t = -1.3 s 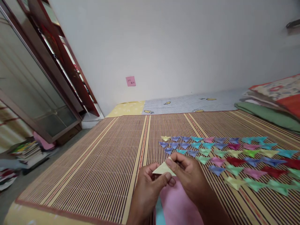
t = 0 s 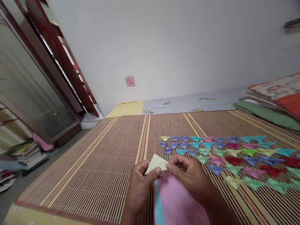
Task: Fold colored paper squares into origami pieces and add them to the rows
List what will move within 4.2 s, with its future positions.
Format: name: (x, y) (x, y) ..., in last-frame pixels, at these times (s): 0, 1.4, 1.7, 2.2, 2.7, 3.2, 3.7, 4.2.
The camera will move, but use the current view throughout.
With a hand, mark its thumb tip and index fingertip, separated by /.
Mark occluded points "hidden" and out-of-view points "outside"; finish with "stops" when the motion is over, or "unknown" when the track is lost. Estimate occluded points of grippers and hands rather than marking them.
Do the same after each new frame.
pale yellow origami paper: (157, 164) (164, 162) (160, 160) (159, 159) (158, 163) (162, 164) (166, 169) (165, 172)
left hand: (162, 168)/(160, 174) (166, 164)/(165, 162) (162, 161)/(163, 160) (156, 163)/(156, 153) (153, 165)/(158, 160) (162, 165)/(162, 167) (170, 164)/(175, 171) (160, 159)/(174, 168)
right hand: (167, 163)/(172, 173) (167, 154)/(166, 162) (163, 156)/(167, 152) (166, 161)/(162, 161) (166, 160)/(162, 161) (164, 158)/(161, 158) (166, 157)/(164, 164) (165, 158)/(161, 165)

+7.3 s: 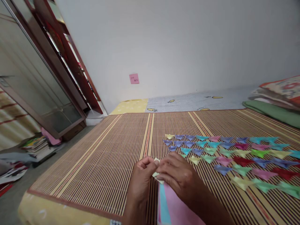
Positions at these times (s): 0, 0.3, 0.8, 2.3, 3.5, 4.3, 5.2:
pale yellow origami paper: (157, 170) (155, 168) (158, 167) (163, 166) (162, 173) (164, 174) (164, 171)
left hand: (160, 161)/(157, 168) (157, 159)/(153, 167) (159, 158)/(157, 165) (165, 162)/(161, 163) (161, 163)/(158, 166) (163, 163)/(160, 170) (161, 160)/(160, 166)
right hand: (157, 172)/(158, 179) (159, 172)/(155, 178) (162, 167)/(158, 172) (165, 161)/(166, 170) (162, 165)/(163, 173) (163, 165)/(165, 170) (164, 162)/(165, 175)

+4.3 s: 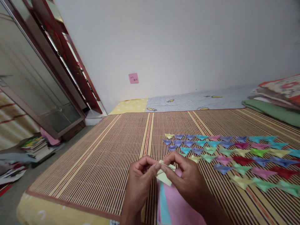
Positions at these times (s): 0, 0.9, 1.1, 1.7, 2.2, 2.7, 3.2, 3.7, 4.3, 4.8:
pale yellow origami paper: (164, 174) (164, 171) (164, 170) (158, 168) (161, 175) (161, 172) (164, 169) (167, 165) stops
left hand: (162, 163)/(159, 170) (161, 160)/(160, 166) (161, 160)/(161, 164) (155, 158)/(156, 166) (159, 162)/(160, 172) (163, 165)/(164, 174) (165, 165)/(163, 169) (161, 160)/(161, 167) (167, 164)/(166, 164) (165, 162)/(168, 169)
right hand: (163, 165)/(165, 169) (163, 162)/(165, 175) (163, 160)/(165, 173) (162, 164)/(161, 174) (159, 164)/(160, 169) (161, 163)/(161, 168) (166, 156)/(168, 163) (171, 155)/(172, 160) (168, 156)/(169, 161) (167, 158)/(168, 165)

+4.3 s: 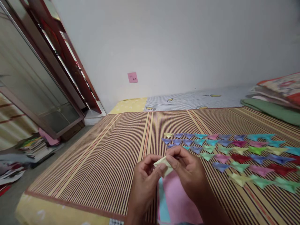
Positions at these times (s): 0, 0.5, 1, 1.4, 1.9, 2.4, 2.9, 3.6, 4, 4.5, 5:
pale yellow origami paper: (165, 165) (164, 163) (163, 166) (158, 162) (160, 165) (158, 159) (161, 162) (155, 156) (160, 159) (162, 168) (164, 170)
left hand: (166, 163)/(165, 163) (164, 160)/(167, 167) (164, 161)/(162, 171) (159, 159)/(158, 164) (164, 164)/(161, 169) (160, 159)/(162, 163) (158, 162)/(165, 158) (155, 155)/(157, 158) (158, 156)/(159, 154) (158, 157)/(160, 171) (168, 168)/(168, 175)
right hand: (167, 155)/(168, 159) (166, 156)/(167, 164) (164, 158)/(165, 165) (163, 160)/(164, 170) (164, 160)/(165, 165) (162, 160)/(162, 159) (165, 162)/(157, 164) (169, 159)/(160, 159) (164, 155)/(166, 165) (163, 159)/(162, 163) (164, 159)/(166, 167)

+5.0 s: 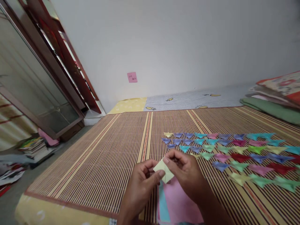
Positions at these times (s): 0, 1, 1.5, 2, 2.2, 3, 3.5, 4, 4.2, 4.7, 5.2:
pale yellow origami paper: (164, 170) (150, 161) (152, 163) (152, 164) (154, 164) (158, 159) (158, 160) (157, 159) (157, 159) (157, 159) (155, 162)
left hand: (167, 168)/(168, 174) (152, 157)/(149, 161) (155, 161)/(153, 164) (155, 161)/(154, 166) (155, 162)/(154, 166) (158, 162)/(157, 167) (156, 161)/(155, 165) (154, 159)/(153, 164) (155, 160)/(153, 165) (155, 159)/(152, 164) (158, 163)/(156, 164)
right hand: (163, 159)/(165, 167) (155, 166)/(149, 172) (156, 166)/(154, 176) (155, 166)/(155, 175) (157, 166)/(156, 173) (162, 160)/(163, 168) (159, 163)/(161, 167) (160, 160)/(163, 168) (161, 159)/(164, 168) (161, 160)/(164, 159) (158, 163)/(157, 155)

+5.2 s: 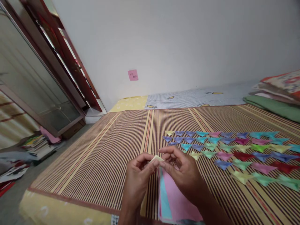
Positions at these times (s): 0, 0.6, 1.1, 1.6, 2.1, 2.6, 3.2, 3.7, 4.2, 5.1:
pale yellow origami paper: (157, 160) (155, 157) (157, 157) (159, 155) (164, 160) (163, 162) (165, 159) (163, 158) (157, 155) (166, 152)
left hand: (160, 160)/(158, 161) (154, 156)/(152, 160) (159, 156)/(155, 158) (158, 157)/(158, 166) (160, 156)/(163, 167) (159, 154)/(158, 164) (163, 157)/(164, 163) (164, 157)/(162, 155) (158, 156)/(161, 145) (168, 154)/(164, 149)
right hand: (160, 161)/(159, 153) (161, 158)/(160, 167) (161, 157)/(164, 166) (161, 155)/(162, 161) (166, 154)/(167, 161) (162, 156)/(166, 164) (167, 150)/(167, 161) (167, 149)/(166, 156) (162, 156)/(164, 155) (171, 150)/(170, 147)

